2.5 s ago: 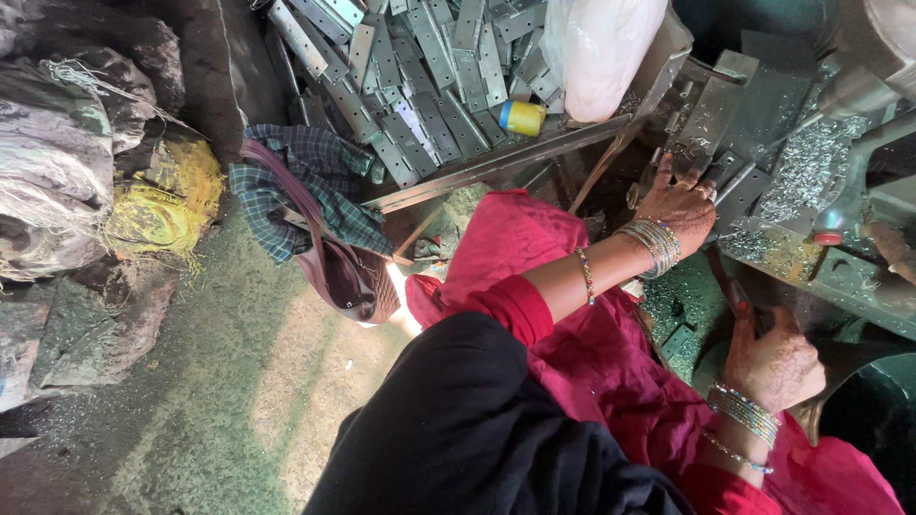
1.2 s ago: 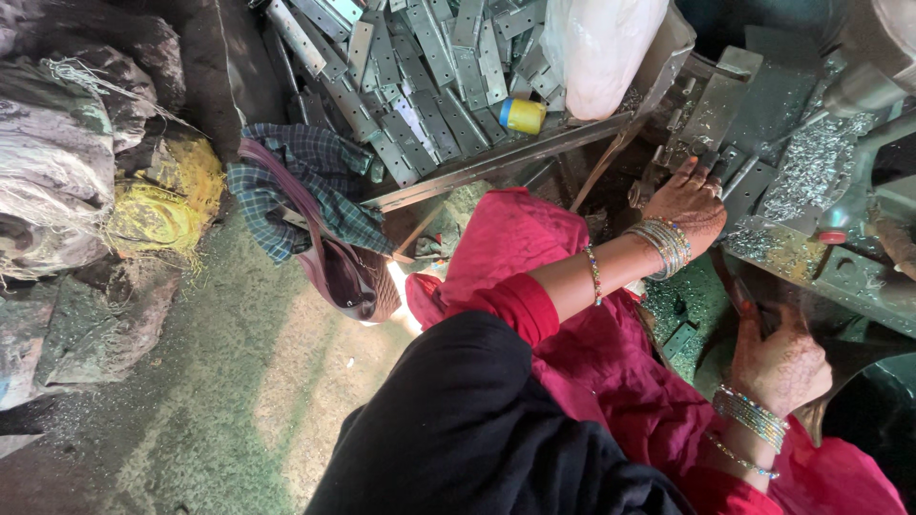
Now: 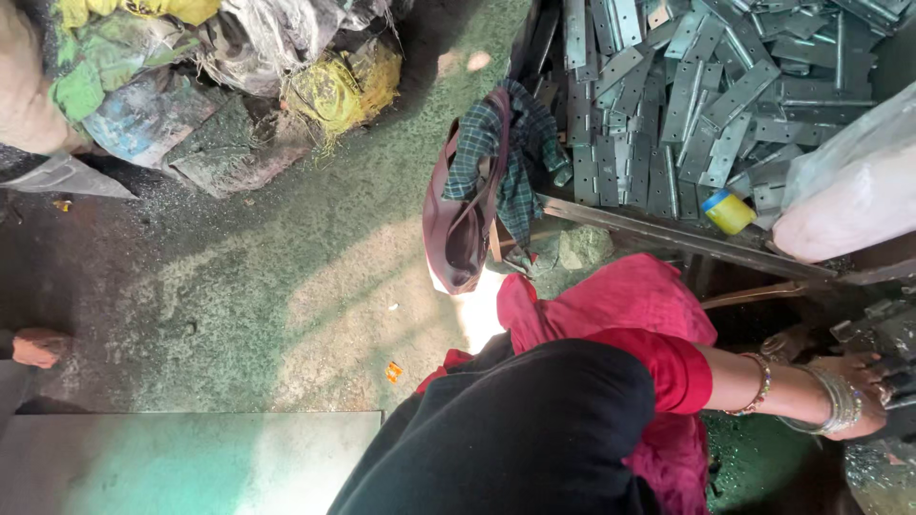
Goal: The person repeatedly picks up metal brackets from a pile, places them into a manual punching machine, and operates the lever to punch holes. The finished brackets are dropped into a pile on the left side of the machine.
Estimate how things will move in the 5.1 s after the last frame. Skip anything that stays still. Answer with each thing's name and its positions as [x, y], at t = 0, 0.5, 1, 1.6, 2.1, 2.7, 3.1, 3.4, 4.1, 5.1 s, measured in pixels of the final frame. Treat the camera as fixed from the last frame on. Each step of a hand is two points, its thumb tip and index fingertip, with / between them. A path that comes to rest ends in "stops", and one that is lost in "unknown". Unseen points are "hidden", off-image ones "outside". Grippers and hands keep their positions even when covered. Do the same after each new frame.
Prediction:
flat dark metal bar: hidden hidden [848, 469] [847, 452] stops
left hand: [846, 423]/[879, 404] [849, 408]/[883, 389] [861, 383]/[893, 359] [857, 369]/[871, 349] [853, 369]/[870, 346] [853, 370]/[872, 345] [853, 368]/[868, 346] [851, 370]/[868, 347] [849, 377]/[865, 350] [857, 368]/[869, 348]

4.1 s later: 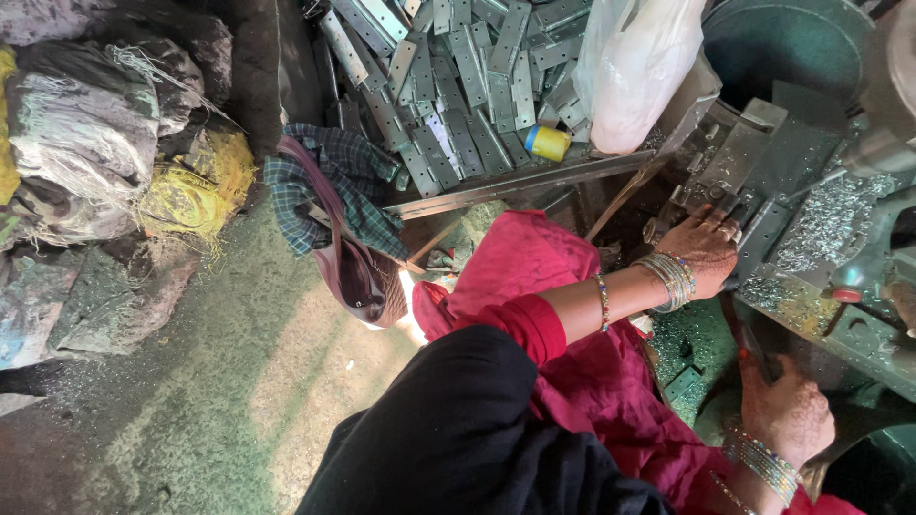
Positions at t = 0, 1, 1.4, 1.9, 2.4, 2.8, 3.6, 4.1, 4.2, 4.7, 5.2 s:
flat dark metal bar: [749, 338] [748, 337] [748, 338] [741, 338] [735, 335] [725, 339] [720, 334] [719, 331] [720, 331] [695, 343] [723, 335]
left hand: [721, 277]/[725, 248] [723, 266]/[728, 244] [724, 266]/[728, 242] [719, 272]/[724, 242] [714, 268]/[717, 240] [702, 272]/[705, 248] [675, 275]/[697, 227] [673, 271]/[692, 224] [675, 270]/[692, 223] [655, 260]/[654, 255] [701, 264]/[715, 232]
right hand: [740, 354]/[772, 360] [742, 352]/[775, 362] [742, 352]/[774, 361] [735, 352]/[767, 363] [729, 348]/[760, 359] [718, 352]/[751, 362] [708, 349]/[735, 361] [708, 347]/[732, 359] [709, 346]/[734, 359] [693, 350]/[715, 360] [714, 349]/[745, 356]

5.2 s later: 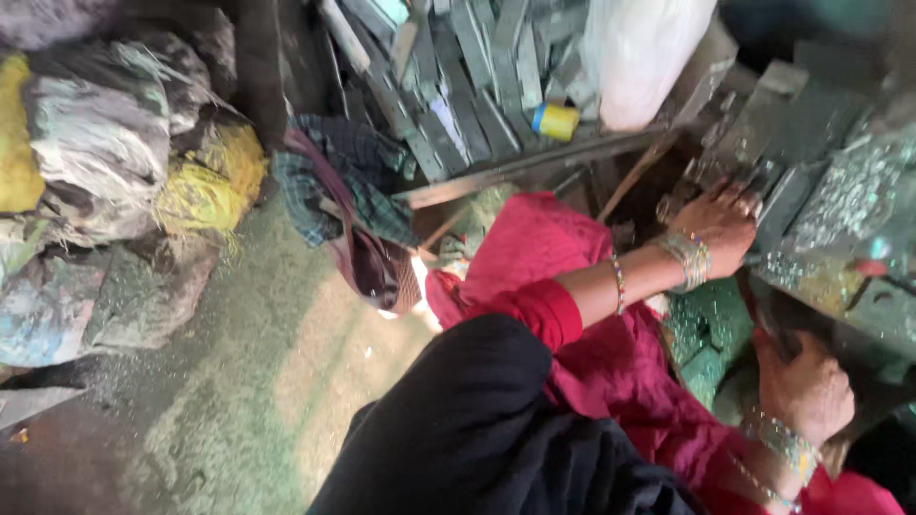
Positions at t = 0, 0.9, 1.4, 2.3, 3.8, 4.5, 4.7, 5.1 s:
flat dark metal bar: [764, 315] [767, 318] [768, 320] [767, 322] [747, 313] [747, 321] [754, 334] [753, 332]
left hand: [733, 240]/[747, 208] [739, 255]/[743, 225] [740, 252]/[747, 221] [738, 251]/[746, 218] [702, 254]/[719, 203] [717, 256]/[723, 231] [722, 265]/[727, 238] [720, 267]/[724, 237]
right hand: [755, 329]/[792, 335] [758, 336]/[795, 342] [756, 338]/[799, 340] [754, 340]/[794, 342] [736, 326]/[769, 329] [740, 343]/[781, 339] [743, 353]/[785, 351] [744, 351]/[783, 349]

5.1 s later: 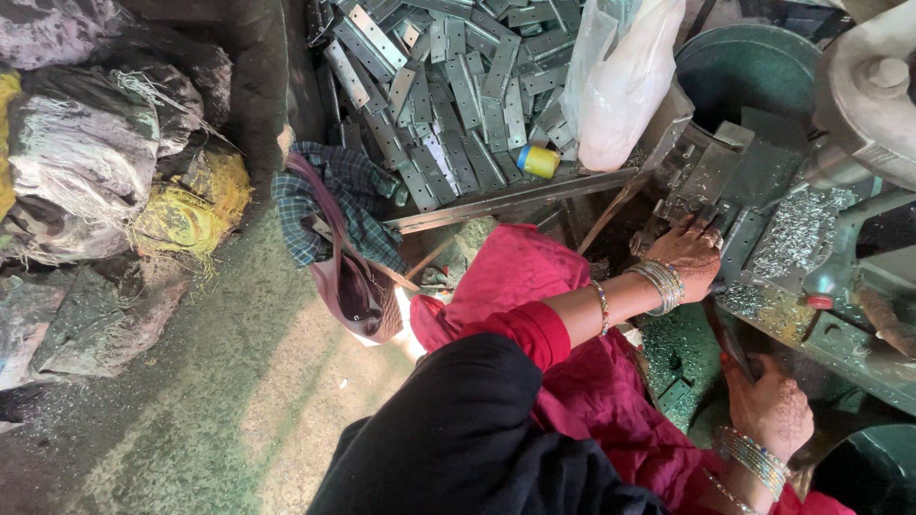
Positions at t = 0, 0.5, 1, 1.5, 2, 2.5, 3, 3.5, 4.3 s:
flat dark metal bar: [728, 340] [726, 340] [714, 339] [709, 335] [710, 337] [711, 334] [721, 329] [725, 335] [730, 339]
left hand: [704, 278]/[706, 252] [706, 282]/[707, 251] [687, 282]/[693, 243] [687, 278]/[692, 240] [691, 280]/[697, 238] [690, 277]/[697, 237] [691, 268]/[694, 244] [696, 272]/[702, 247] [699, 272]/[705, 247]

